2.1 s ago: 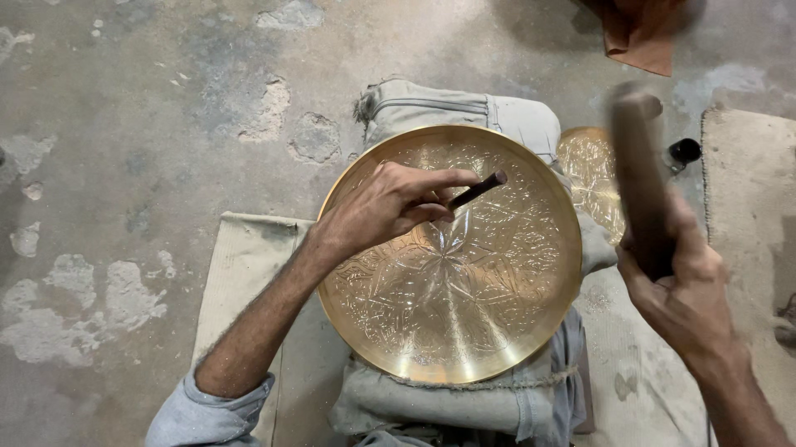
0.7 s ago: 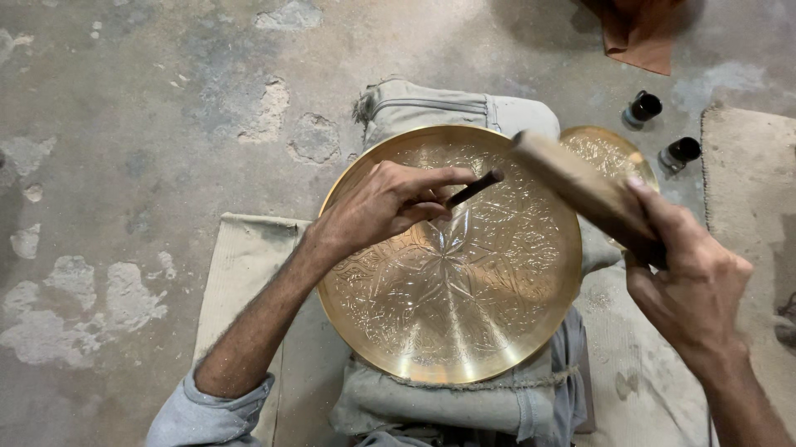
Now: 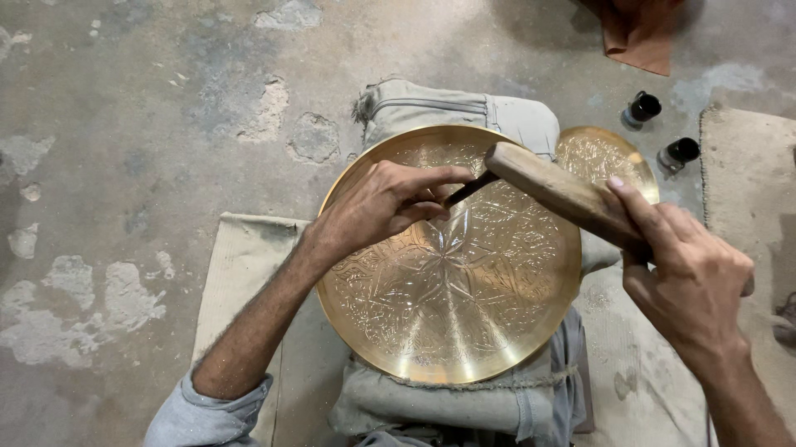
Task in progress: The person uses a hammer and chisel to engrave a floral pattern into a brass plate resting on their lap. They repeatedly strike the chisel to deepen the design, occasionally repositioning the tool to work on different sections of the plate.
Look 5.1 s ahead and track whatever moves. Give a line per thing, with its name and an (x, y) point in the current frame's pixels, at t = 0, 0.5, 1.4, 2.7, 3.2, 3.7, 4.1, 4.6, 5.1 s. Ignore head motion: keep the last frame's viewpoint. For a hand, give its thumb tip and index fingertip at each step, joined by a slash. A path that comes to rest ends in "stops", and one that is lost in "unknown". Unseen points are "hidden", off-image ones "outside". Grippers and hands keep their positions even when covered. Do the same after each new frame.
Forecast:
wooden mallet stick: (588, 207) (587, 207) (650, 175) (581, 209) (578, 209) (582, 208) (607, 194) (598, 196) (600, 201)
left hand: (440, 216)/(472, 179) (438, 216)/(469, 175) (435, 216)/(468, 173) (433, 211)/(462, 168) stops

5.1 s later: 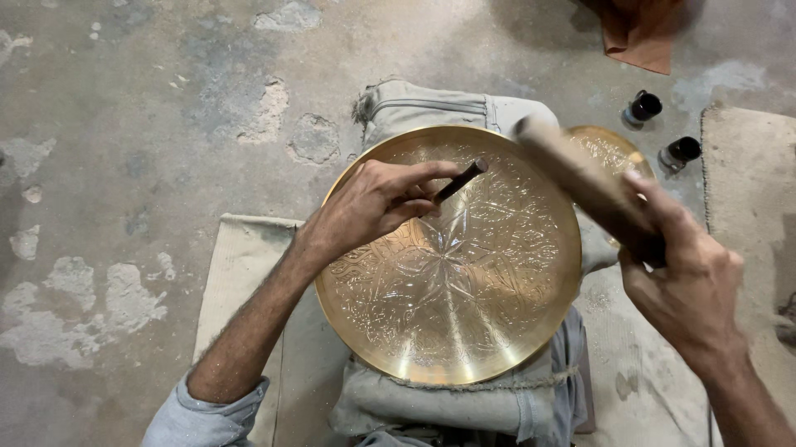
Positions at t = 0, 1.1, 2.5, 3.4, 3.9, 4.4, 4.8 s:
dark metal chisel: (460, 181) (458, 179) (461, 185) (461, 187) (433, 197) (461, 213) (465, 218)
wooden mallet stick: (601, 199) (604, 189) (593, 207) (574, 223) (704, 324) (661, 250) (600, 231)
left hand: (429, 212)/(459, 167) (426, 210)/(456, 165) (428, 212)/(462, 171) (430, 216)/(464, 176) (420, 221)/(435, 183) (439, 236)/(462, 203) (444, 241)/(467, 205)
right hand: (626, 241)/(630, 180) (624, 243)/(627, 180) (621, 250)/(627, 190) (604, 263)/(613, 209) (593, 350)/(627, 316) (597, 330)/(612, 298) (596, 294)/(632, 243)

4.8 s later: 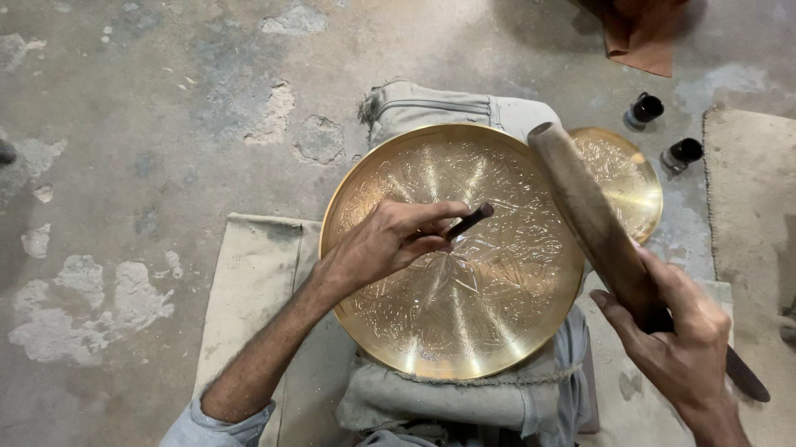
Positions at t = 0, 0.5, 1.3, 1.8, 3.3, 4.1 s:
wooden mallet stick: (603, 236) (594, 240) (616, 229) (608, 232) (643, 219) (604, 222)
right hand: (600, 299)/(635, 248) (619, 293)/(640, 234) (624, 290)/(641, 228) (627, 290)/(641, 230) (617, 275)/(637, 221) (623, 272)/(637, 215)

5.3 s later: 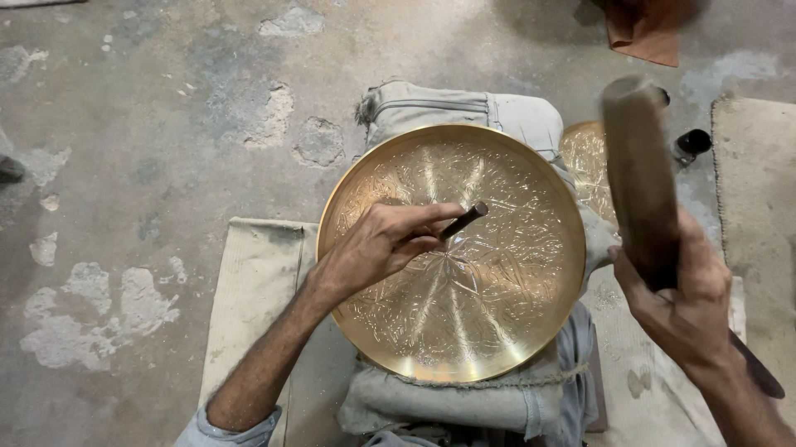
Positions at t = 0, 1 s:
wooden mallet stick: (643, 192) (577, 218)

